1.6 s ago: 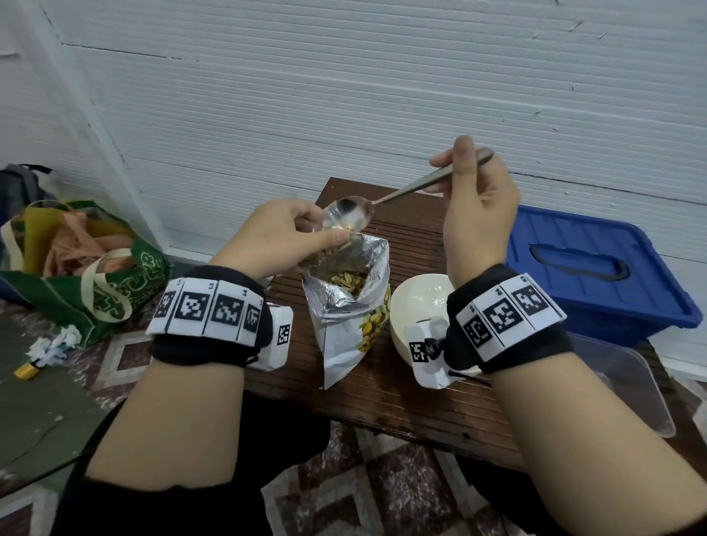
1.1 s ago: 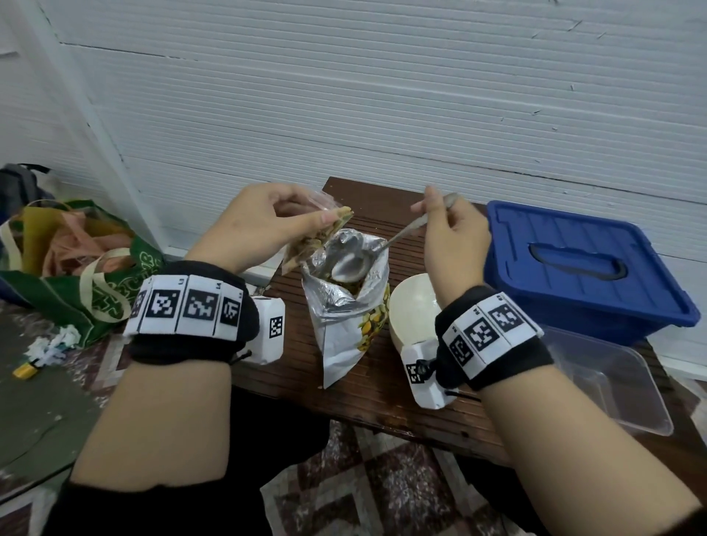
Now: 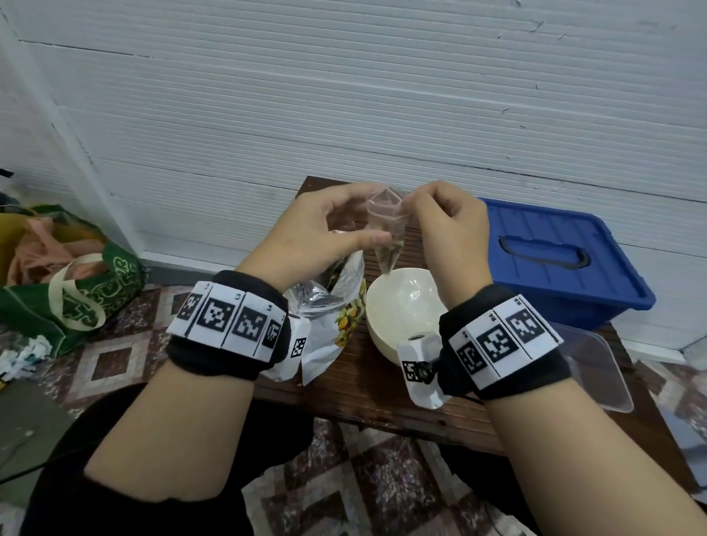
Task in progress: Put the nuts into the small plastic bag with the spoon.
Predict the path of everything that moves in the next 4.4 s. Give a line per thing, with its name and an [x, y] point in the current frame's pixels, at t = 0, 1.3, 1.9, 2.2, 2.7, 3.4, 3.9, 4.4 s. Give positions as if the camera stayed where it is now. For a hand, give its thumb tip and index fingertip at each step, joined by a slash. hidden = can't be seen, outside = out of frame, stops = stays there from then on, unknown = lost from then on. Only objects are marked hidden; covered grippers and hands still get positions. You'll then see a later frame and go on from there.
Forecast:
small clear plastic bag: [387, 229] [554, 342] [553, 370] [551, 368] [551, 368] [551, 368] hidden hidden
left hand: [388, 240]/[390, 188] [494, 321]/[486, 309] [441, 278]/[437, 296] [439, 272]/[435, 296] [427, 261]/[431, 280] [426, 259]/[429, 278] [435, 294]/[408, 248] [446, 305]/[445, 267]
right hand: [410, 205]/[399, 218] [577, 317]/[560, 312] [548, 358]/[548, 359] [551, 328]/[547, 327] [427, 329]/[441, 306] [399, 333]/[408, 315] [460, 279]/[457, 289] [465, 295]/[453, 307]

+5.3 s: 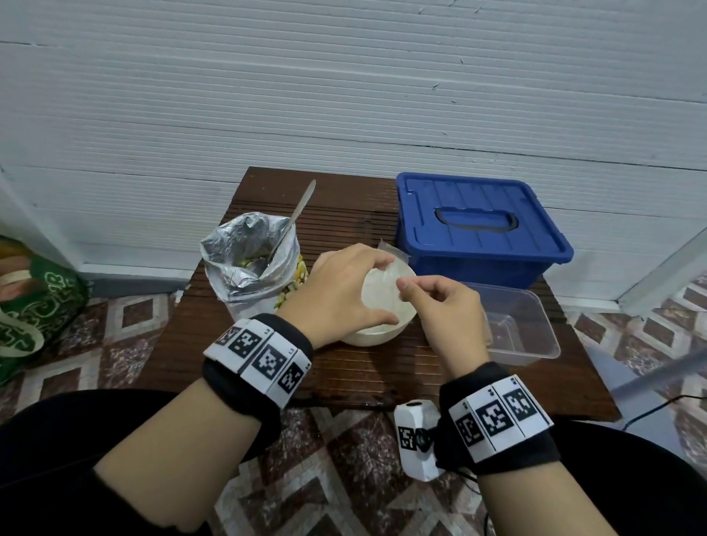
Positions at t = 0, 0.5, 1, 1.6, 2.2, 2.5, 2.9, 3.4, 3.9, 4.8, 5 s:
metal spoon: [291, 222] [291, 222] [291, 222] [291, 222] [291, 222] [291, 222] [290, 219] [277, 235] [305, 223] [289, 204] [275, 197]
small clear plastic bag: [383, 287] [383, 287] [383, 282] [375, 274] [342, 222] [221, 183] [211, 222] [212, 225] [200, 222] [228, 230] [231, 225]
left hand: [401, 323]/[394, 259] [403, 322]/[403, 264] [403, 311]/[402, 261] [399, 299]/[397, 262] [361, 238]/[362, 200] [250, 201]/[244, 157] [238, 242]/[237, 217] [241, 239]/[241, 213] [235, 238]/[232, 211] [258, 249]/[253, 220] [269, 242]/[256, 226]
right hand: [404, 280]/[400, 286] [405, 278]/[396, 286] [406, 283]/[402, 285] [454, 244]/[391, 280] [463, 220]/[394, 231] [336, 212]/[331, 205] [290, 193]/[293, 209] [279, 211]/[282, 231] [344, 183]/[326, 190] [327, 168]/[307, 181] [307, 158]/[288, 168]

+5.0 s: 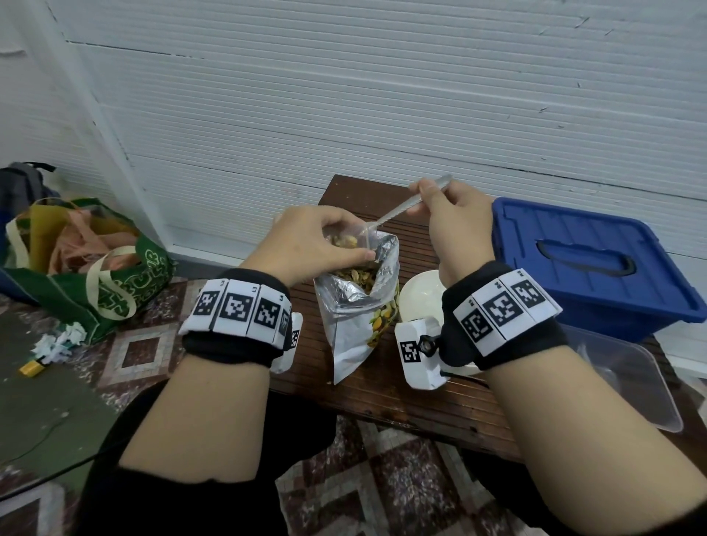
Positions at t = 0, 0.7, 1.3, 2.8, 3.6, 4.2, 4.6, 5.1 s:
metal spoon: [389, 216] [401, 233] [385, 253] [405, 226] [436, 197] [379, 252] [386, 257] [423, 233]
small clear plastic bag: [347, 239] [321, 228] [325, 228] [348, 245] [339, 237] [329, 228] stops
left hand: [380, 260]/[369, 242] [349, 230]/[338, 224] [350, 234]/[339, 228] [388, 270]/[378, 239] [366, 239]/[351, 229] [358, 231]/[345, 228] stops
right hand: [427, 181]/[408, 189] [433, 196]/[416, 202] [396, 225]/[385, 243] [454, 188]/[433, 194] [491, 162]/[470, 165] [378, 229]/[372, 241] [418, 218]/[401, 235] [479, 199]/[453, 206]

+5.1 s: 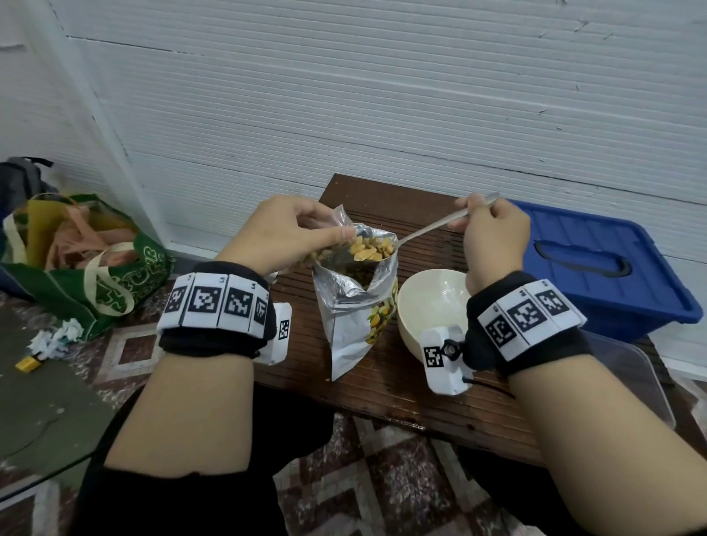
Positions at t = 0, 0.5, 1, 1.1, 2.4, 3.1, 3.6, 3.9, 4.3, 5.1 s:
metal spoon: [423, 231] [413, 210] [401, 211] [401, 211] [408, 222] [396, 235] [389, 244] stops
small clear plastic bag: [329, 230] [340, 240] [345, 236] [343, 237] [325, 216] [392, 234] [508, 276] [535, 324] [532, 343] [539, 352]
left hand: [358, 232]/[344, 223] [365, 246]/[353, 224] [374, 251]/[361, 224] [373, 257]/[360, 224] [359, 207]/[346, 197] [415, 217]/[412, 202] [510, 301]/[504, 227] [538, 338]/[536, 301] [540, 358]/[531, 316] [474, 281]/[469, 280]
right hand: [479, 198]/[453, 205] [467, 175]/[442, 189] [450, 178]/[427, 188] [449, 178]/[426, 188] [449, 177]/[431, 189] [431, 189]/[428, 220] [527, 244]/[516, 258] [561, 284]/[545, 313] [552, 330]/[552, 336] [553, 329]/[544, 334]

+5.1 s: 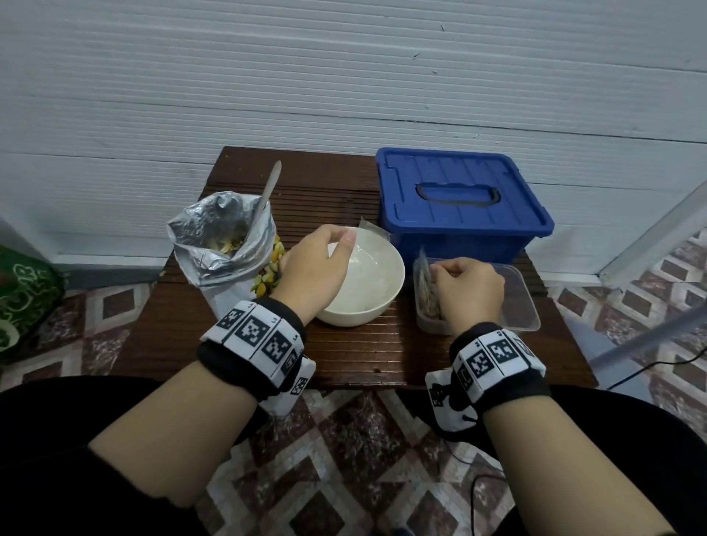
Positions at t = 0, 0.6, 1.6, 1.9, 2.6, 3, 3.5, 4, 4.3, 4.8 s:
small clear plastic bag: [426, 287] [446, 295] hidden hidden hidden hidden hidden hidden hidden hidden
small clear plastic bag: hidden hidden [351, 212] [358, 241] [371, 263] [364, 261] [359, 261] [355, 249] [279, 161] [182, 198]
left hand: [350, 230]/[352, 232] [337, 221]/[346, 238] [343, 239]/[323, 221] [347, 239]/[324, 219] [382, 298]/[383, 230] [383, 288]/[379, 233] [379, 289]/[382, 239] [383, 268]/[376, 224] [318, 179]/[294, 133] [220, 213]/[198, 197]
right hand: [437, 264]/[432, 270] [358, 279]/[369, 254] [368, 195]/[377, 201] [381, 236]/[382, 248] [388, 264]/[382, 268] [381, 260]/[372, 261] [382, 252]/[382, 268] [401, 237]/[384, 265] [346, 217]/[335, 224] [254, 175]/[253, 194]

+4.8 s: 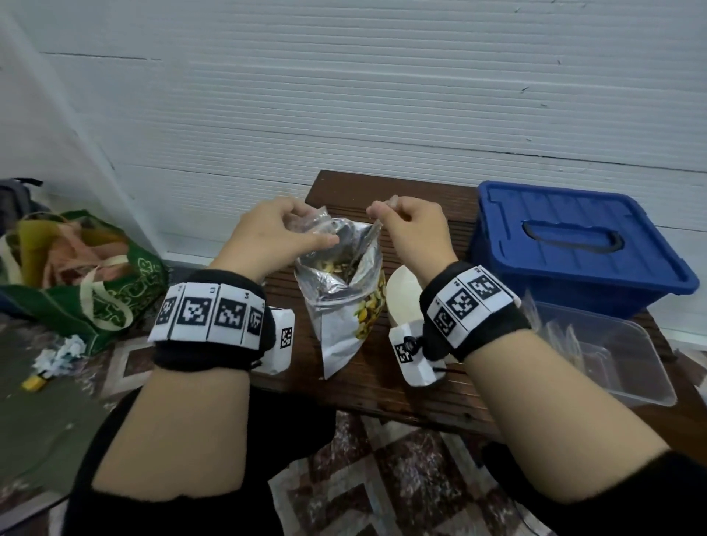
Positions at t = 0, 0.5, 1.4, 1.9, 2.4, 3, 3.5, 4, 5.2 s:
metal spoon: [369, 235] [364, 249] [400, 210] [366, 193] [413, 178] [350, 246] [382, 241] [408, 210] [416, 169]
small clear plastic bag: [310, 224] [320, 222] [311, 233] [323, 226] [293, 215] [295, 228] [290, 220] [306, 236] [297, 218]
left hand: [341, 240]/[324, 224] [354, 236]/[337, 221] [341, 259]/[332, 226] [365, 247]/[345, 227] [320, 209]/[302, 193] [333, 231]/[323, 212] [323, 219]/[309, 203] [337, 255]/[325, 228] [330, 217]/[311, 209]
right hand: [372, 206]/[370, 224] [371, 223]/[365, 236] [450, 171]/[430, 184] [404, 142]/[388, 159] [478, 138]/[457, 146] [354, 223]/[346, 231] [418, 199]/[402, 213] [463, 169]/[441, 182] [486, 130]/[462, 138]

